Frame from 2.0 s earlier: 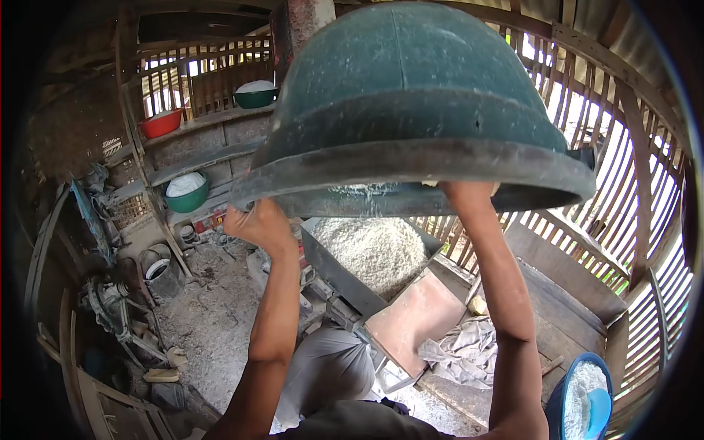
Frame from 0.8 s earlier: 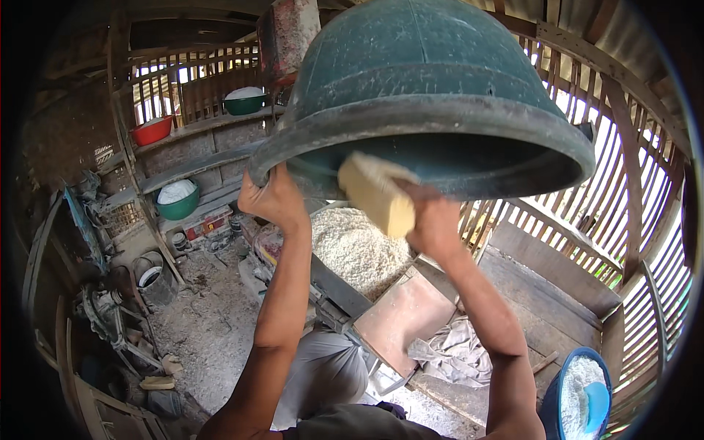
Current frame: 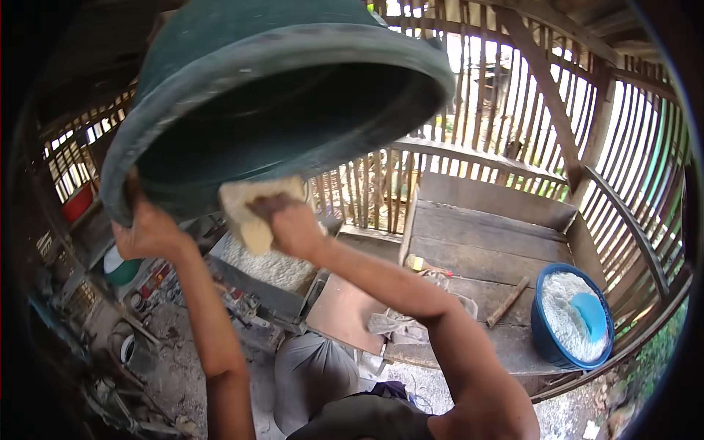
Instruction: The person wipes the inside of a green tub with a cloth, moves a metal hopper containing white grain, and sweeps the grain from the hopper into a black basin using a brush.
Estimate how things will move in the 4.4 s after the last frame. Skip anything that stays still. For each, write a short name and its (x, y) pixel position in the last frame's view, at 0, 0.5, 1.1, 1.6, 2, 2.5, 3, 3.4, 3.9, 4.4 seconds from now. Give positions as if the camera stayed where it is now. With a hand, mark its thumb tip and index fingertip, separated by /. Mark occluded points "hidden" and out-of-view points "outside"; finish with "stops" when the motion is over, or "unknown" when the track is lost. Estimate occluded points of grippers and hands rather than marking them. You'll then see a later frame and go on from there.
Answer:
large dark green plastic tub: (275, 99) (263, 77) (425, 164) (465, 273) (471, 270) (452, 270) (451, 266) (468, 270) (458, 271) (449, 269)
yellow sponge: (260, 211) (390, 210) (494, 208) hidden hidden hidden hidden hidden hidden hidden
crumpled grey cloth: (412, 319) (412, 319) (453, 302) (444, 222) (396, 314) (390, 306) (427, 321) (466, 227) (435, 260) (450, 295)
left hand: (134, 174)/(123, 177) (175, 121)/(157, 126) (356, 203)/(345, 185) (394, 279)/(397, 263) (409, 288)/(400, 292) (397, 313)/(388, 312) (399, 294)/(385, 290) (408, 275)/(399, 276) (387, 281)/(383, 285) (367, 282)/(363, 284)
right hand: (271, 217)/(256, 197) (402, 225)/(413, 210) (454, 310)/(456, 308) (427, 244)/(418, 226) (390, 304)/(400, 287) (387, 305)/(405, 295) (442, 322)/(445, 305) (463, 241)/(454, 229) (441, 258)/(444, 238) (433, 313)/(429, 305)

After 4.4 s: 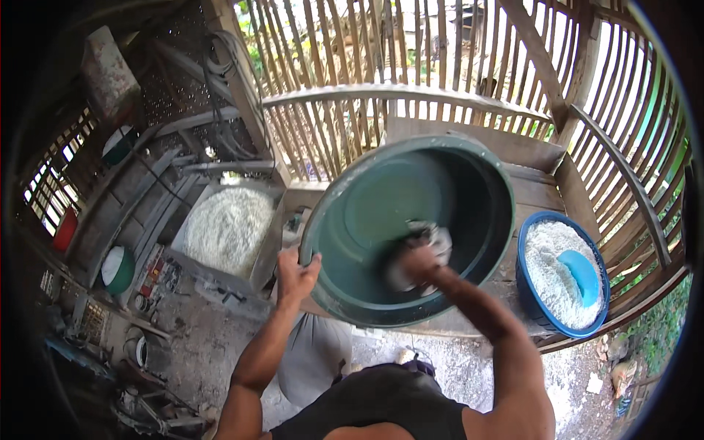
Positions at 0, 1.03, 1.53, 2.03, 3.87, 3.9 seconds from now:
large dark green plastic tub: (407, 229) (428, 232) (429, 100) (444, 184) (408, 212) (409, 213)
crumpled grey cloth: (421, 253) (429, 253) (444, 262) (451, 297) (384, 204) (378, 202)
left hand: (317, 253)/(315, 255) (347, 243)/(338, 248) (349, 177)/(334, 190) (394, 219)/(390, 222) (341, 187)/(331, 205) (346, 188)/(335, 203)
right hand: (408, 271)/(403, 263) (421, 263)/(421, 245) (455, 281)/(455, 262) (461, 311)/(469, 290) (405, 230)/(405, 202) (393, 224)/(390, 202)

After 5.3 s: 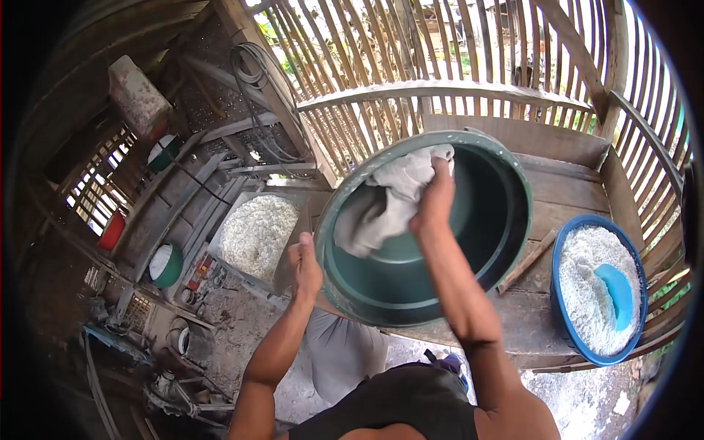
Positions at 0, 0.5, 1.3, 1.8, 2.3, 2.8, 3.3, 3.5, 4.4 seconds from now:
large dark green plastic tub: (424, 228) (426, 227) (433, 224) (415, 231) (421, 227) (412, 225) (451, 169) (461, 200) (457, 193)
crumpled grey cloth: (394, 198) (419, 216) (418, 214) (420, 187) (394, 281) (388, 297) (448, 289) (442, 298) (445, 276)
left hand: (309, 234)/(311, 257) (349, 220)/(339, 239) (354, 230)/(350, 229) (352, 238)/(348, 233) (347, 243)/(343, 241) (339, 248)/(330, 253) (416, 218)/(406, 225) (422, 238)/(415, 240) (400, 228)/(401, 212)
right hand: (416, 175)/(414, 164) (418, 242)/(407, 211) (383, 226)/(388, 197) (435, 193)/(421, 171) (403, 286)/(408, 253) (397, 298)/(387, 280) (454, 302)/(450, 287) (449, 309)/(446, 295) (447, 280)/(455, 261)

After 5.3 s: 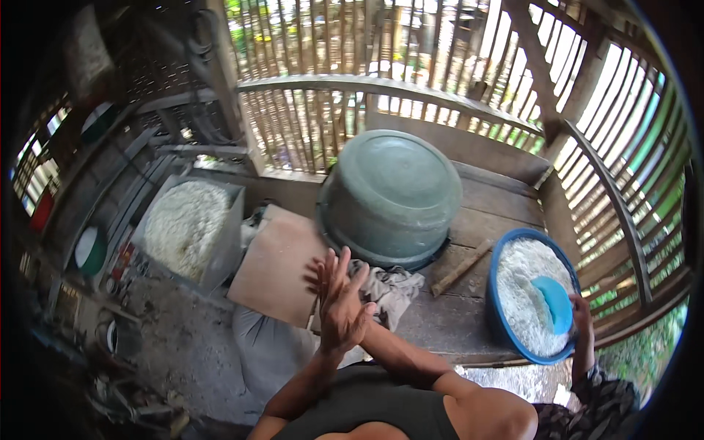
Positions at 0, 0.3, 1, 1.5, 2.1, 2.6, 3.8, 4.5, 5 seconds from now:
left hand: (357, 296)/(343, 259) (326, 294)/(313, 266) (263, 324)/(271, 338) (228, 340)/(220, 334) (205, 305)/(179, 297) (227, 303)/(192, 294) (245, 288)/(230, 287) (249, 283)/(225, 274) (249, 291)/(229, 278)
right hand: (335, 265)/(316, 255) (350, 251)/(321, 238) (330, 305)/(333, 287) (344, 296)/(348, 282) (593, 209)/(623, 211) (340, 296)/(349, 282) (354, 276)/(360, 277) stops

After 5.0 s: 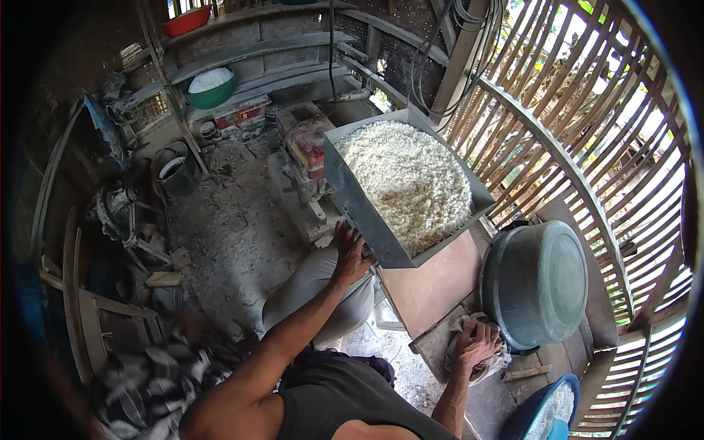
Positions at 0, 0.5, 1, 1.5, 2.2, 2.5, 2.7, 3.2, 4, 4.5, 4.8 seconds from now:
left hand: (377, 258)/(371, 234) (379, 255)/(367, 231) (368, 251)/(362, 232) (368, 247)/(361, 234) (375, 252)/(366, 233) (369, 252)/(358, 231) (378, 257)/(358, 231) (373, 253)/(354, 229) (366, 254)/(357, 234) (372, 253)/(360, 230) (373, 253)/(359, 232)
right hand: (474, 321)/(475, 326) (475, 322)/(475, 327) (475, 322)/(475, 327) (474, 322)/(474, 327) (478, 250)/(485, 237) (397, 125)/(406, 130) (380, 147)/(388, 152) (385, 164)/(384, 164) (432, 166)/(424, 163) (432, 232)/(412, 243) (461, 207)/(444, 214)

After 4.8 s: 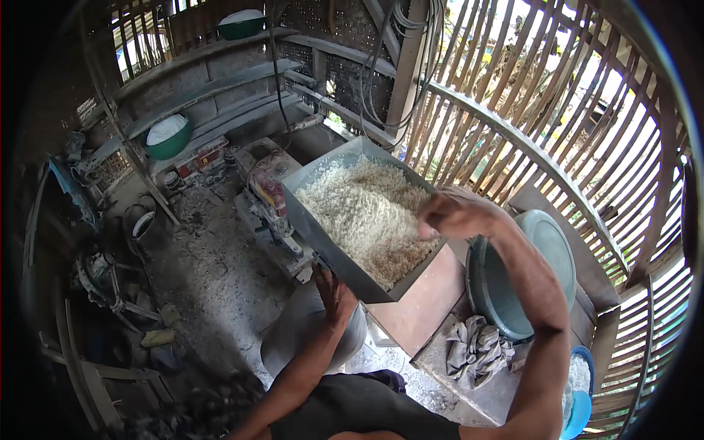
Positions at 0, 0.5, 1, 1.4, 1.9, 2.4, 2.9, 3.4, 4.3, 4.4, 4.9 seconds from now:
crumpled grey cloth: (479, 350) (479, 350) (479, 350) (479, 350) (479, 350) (479, 349) (471, 331) (470, 313) (454, 351) (408, 337) (414, 300)
left hand: (356, 280)/(338, 263) (357, 280)/(341, 265) (372, 275)/(346, 259) (372, 278)/(341, 254) (365, 281)/(342, 259) (379, 351)/(376, 327) (442, 376)/(463, 351) (466, 332)/(457, 324) (406, 383)/(407, 370) (370, 387)/(367, 376) (312, 397)/(308, 391)
right hand: (432, 227)/(417, 237) (413, 198)/(404, 199) (389, 163)/(380, 155) (407, 199)/(398, 183) (424, 246)/(430, 201) (469, 357)/(494, 348) (464, 342)/(473, 332) (475, 337)/(455, 327) (458, 352)/(479, 332) (402, 343)/(413, 311) (429, 295)/(435, 269)

